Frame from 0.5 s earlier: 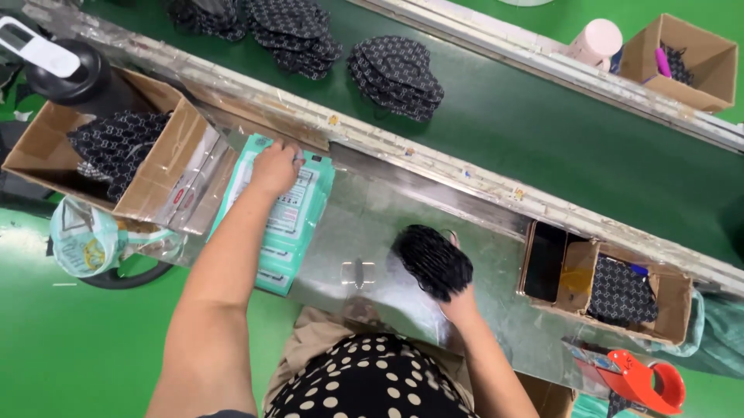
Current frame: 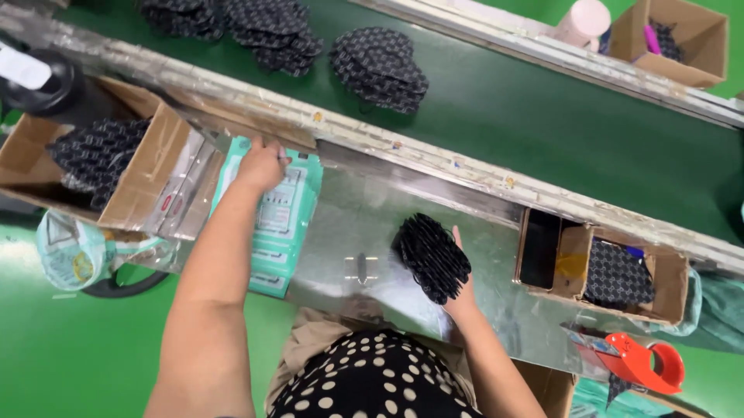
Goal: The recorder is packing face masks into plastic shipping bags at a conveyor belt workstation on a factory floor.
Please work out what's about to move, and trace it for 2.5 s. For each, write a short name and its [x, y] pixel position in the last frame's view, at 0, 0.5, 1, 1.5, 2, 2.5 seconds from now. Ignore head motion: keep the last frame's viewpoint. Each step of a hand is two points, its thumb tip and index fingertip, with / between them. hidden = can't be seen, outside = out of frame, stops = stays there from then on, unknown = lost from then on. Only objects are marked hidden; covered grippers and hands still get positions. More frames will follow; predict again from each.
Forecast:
stack of black patterned face masks: [432, 258] [434, 257] [430, 252] [457, 266] [418, 267] [399, 265]
teal plastic mask bag: [272, 200] [274, 197] [313, 196] [374, 245] [392, 279] [404, 252]
left hand: [289, 160]/[281, 155] [286, 161]/[279, 156] [343, 215]/[349, 205] [399, 282]/[410, 278] [406, 251]/[405, 250] [408, 238]/[401, 238]
right hand: [426, 266]/[426, 245] [426, 264]/[439, 233] [431, 263]/[439, 254] [420, 279]/[420, 271] [407, 295]/[406, 278] [417, 293]/[418, 264]

